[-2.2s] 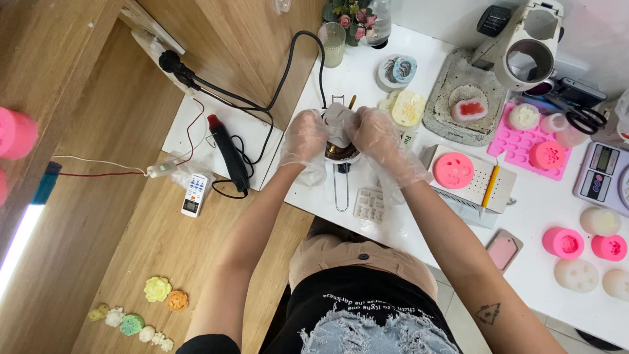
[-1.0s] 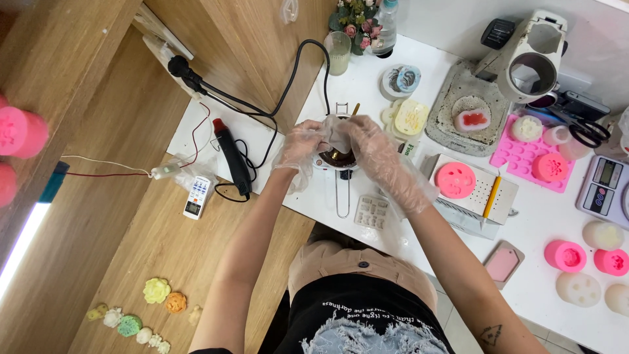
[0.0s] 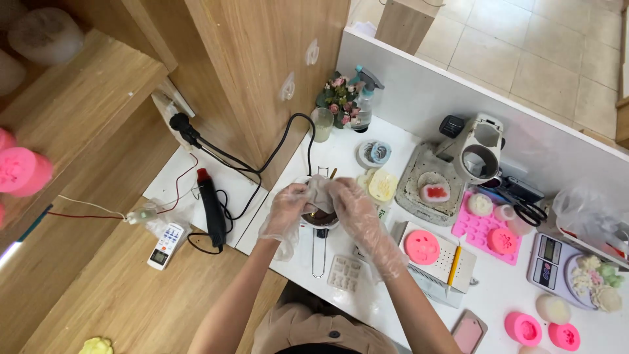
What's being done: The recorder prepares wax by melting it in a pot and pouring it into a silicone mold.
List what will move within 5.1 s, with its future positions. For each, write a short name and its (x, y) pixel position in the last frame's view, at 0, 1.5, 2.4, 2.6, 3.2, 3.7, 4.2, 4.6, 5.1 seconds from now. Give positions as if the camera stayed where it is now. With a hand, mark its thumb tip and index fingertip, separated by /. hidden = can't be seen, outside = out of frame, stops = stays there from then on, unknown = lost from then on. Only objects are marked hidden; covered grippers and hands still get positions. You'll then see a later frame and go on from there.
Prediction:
grey star silicone mold: (321, 194) (324, 190) (333, 195) (332, 193) (335, 187) (340, 179) (330, 175) (318, 180) (327, 183)
left hand: (308, 192)/(308, 191) (310, 196)/(312, 192) (320, 191)/(322, 189) (318, 189)/(320, 189) (308, 171)/(313, 172) (282, 203)/(282, 214) (317, 188)/(316, 191) (320, 183)/(312, 181) (318, 185)/(314, 180)
right hand: (340, 193)/(333, 180) (346, 200)/(340, 186) (339, 214)/(331, 177) (338, 210)/(329, 180) (340, 201)/(336, 180) (355, 183)/(332, 170) (334, 176)/(336, 166) (333, 183)/(332, 178) (335, 182)/(343, 184)

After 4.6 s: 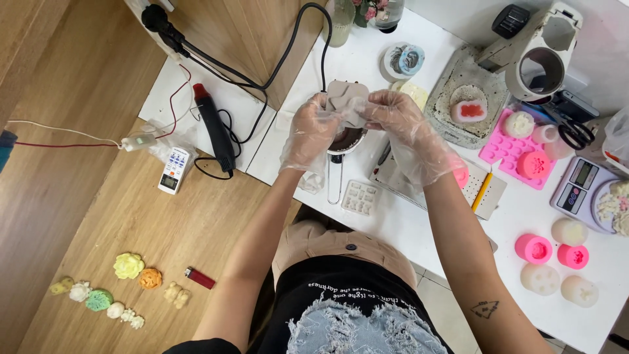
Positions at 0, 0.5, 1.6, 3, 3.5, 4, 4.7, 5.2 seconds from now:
grey star silicone mold: (347, 103) (357, 108) (356, 97) (365, 111) (367, 113) (372, 100) (372, 114) (367, 112)
left hand: (350, 109)/(340, 105) (346, 110)/(342, 103) (343, 106)/(336, 95) (329, 161)/(344, 175) (330, 162)/(345, 176) (331, 164)/(346, 174) (337, 164)/(351, 174) (339, 161)/(352, 174)
right hand: (365, 108)/(364, 101) (368, 108)/(378, 111) (364, 102)/(370, 87) (375, 118)/(374, 110) (377, 105)/(380, 98) (387, 94)/(384, 94) (385, 108)/(381, 110) (383, 106)/(378, 104)

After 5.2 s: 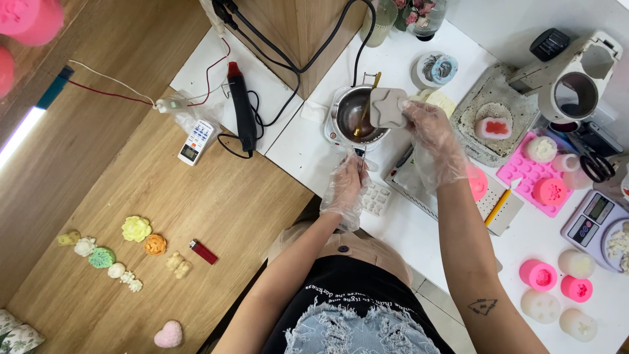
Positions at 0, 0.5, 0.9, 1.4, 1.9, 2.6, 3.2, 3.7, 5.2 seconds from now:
grey star silicone mold: (388, 108) (393, 108) (373, 125) (388, 146) (347, 166) (339, 148) (366, 102) (376, 104) (374, 111)
steel melting pot with wire handle: (361, 116) (361, 116) (363, 116) (371, 124) stops
left hand: (353, 155)/(365, 169) (353, 154)/(364, 168) (344, 155)/(355, 167) (342, 155)/(343, 164) (325, 148)/(362, 140) (317, 130)/(346, 118) (369, 82)/(375, 89) (391, 91)/(396, 98) (388, 91)/(386, 95)
right hand: (404, 104)/(399, 103) (409, 103)/(405, 107) (391, 145)/(385, 124) (400, 182)/(389, 180) (345, 203)/(341, 196) (382, 175)/(396, 156) (375, 129)/(371, 110) (382, 131)/(372, 110) (376, 135)/(370, 123)

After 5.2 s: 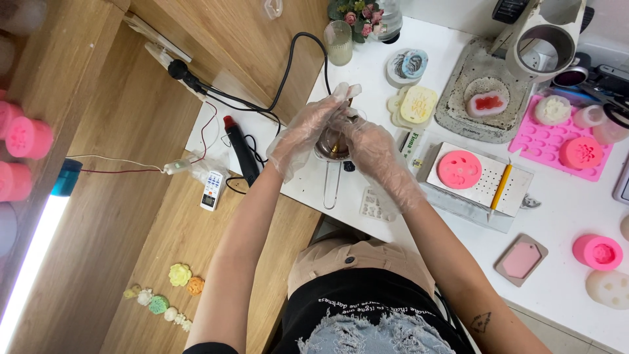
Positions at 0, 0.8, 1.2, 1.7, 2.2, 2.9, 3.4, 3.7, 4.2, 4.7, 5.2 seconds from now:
grey star silicone mold: (339, 118) (339, 118) (333, 111) (334, 115) (343, 115) (336, 115) (294, 138) (271, 174) (286, 181) (280, 180) (280, 180)
yellow-handled craft knife: (500, 187) (500, 187) (500, 187) (500, 187) (500, 187) (500, 187) (500, 187) (500, 187) (500, 187) (500, 187) (546, 175)
left hand: (339, 97)/(350, 100) (340, 97)/(357, 98) (323, 87)/(352, 87) (321, 84)/(341, 83) (343, 90)/(360, 101) (330, 89)/(354, 85) (268, 118)/(296, 110) (254, 170)/(265, 171) (282, 191)/(284, 189) (280, 196)/(271, 187) (324, 202)/(315, 180)
right hand: (350, 139)/(341, 130) (347, 132)/(339, 121) (351, 132)/(344, 120) (353, 134)/(341, 111) (353, 140)/(347, 136) (359, 140)/(349, 126) (371, 149)/(370, 134) (379, 181)/(375, 166) (367, 201)/(366, 191) (510, 182)/(525, 184) (540, 187)/(552, 194)

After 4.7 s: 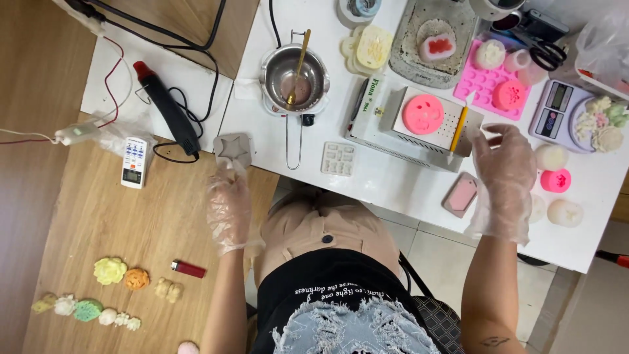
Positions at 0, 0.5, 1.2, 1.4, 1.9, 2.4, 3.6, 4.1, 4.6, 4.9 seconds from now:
yellow-handled craft knife: (459, 129) (506, 123) (333, 142) (324, 152) hidden hidden (321, 105) (347, 103) (327, 106) (312, 116)
steel melting pot with wire handle: (295, 79) (295, 79) (295, 79) (295, 79) (295, 79) (295, 79) (295, 79) (295, 79) (302, 97) (306, 96)
left hand: (240, 172)/(225, 162) (290, 170)/(276, 146) (299, 157)/(277, 130) (298, 160)/(278, 132) (296, 157)/(285, 133) (291, 157)/(285, 134) (273, 97)/(311, 101) (291, 146)/(314, 147) (294, 143)/(322, 154) (298, 143)/(324, 153)
right hand: (480, 133)/(491, 133) (501, 135)/(510, 141) (334, 152)/(335, 140) (327, 161)/(325, 148) (304, 164)/(303, 144) (293, 158)/(295, 145) (330, 121)/(325, 108) (351, 107)/(351, 104) (343, 106)/(337, 101) (313, 114)/(327, 109)

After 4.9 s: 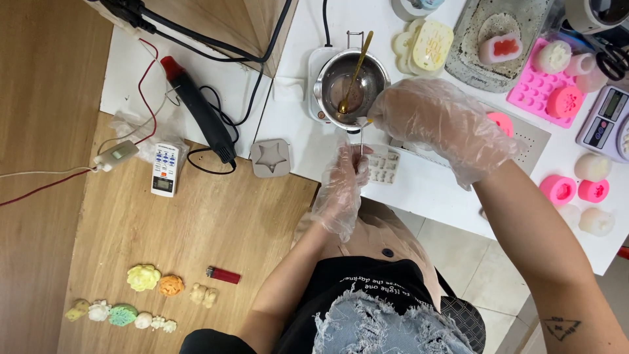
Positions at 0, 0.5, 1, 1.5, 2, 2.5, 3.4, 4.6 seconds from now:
yellow-handled craft knife: (371, 120) (359, 118) (372, 115) (365, 104) (371, 125) (383, 130) (387, 160) (572, 88)
steel melting pot with wire handle: (353, 88) (348, 88) (355, 90) (359, 89) (353, 93) (355, 89) (352, 83) (337, 69)
left hand: (344, 144)/(370, 153) (344, 144)/(365, 155) (348, 146)/(367, 159) (352, 145)/(369, 159) (341, 146)/(358, 165) (341, 143)/(359, 161) (336, 137)/(352, 159) (272, 207)/(278, 193)
right hand: (380, 122)/(394, 114) (372, 120)/(379, 116) (387, 118)/(395, 118) (369, 101)/(383, 117) (385, 147)/(377, 120) (390, 142)/(391, 134) (397, 179)/(393, 176) (566, 94)/(578, 82)

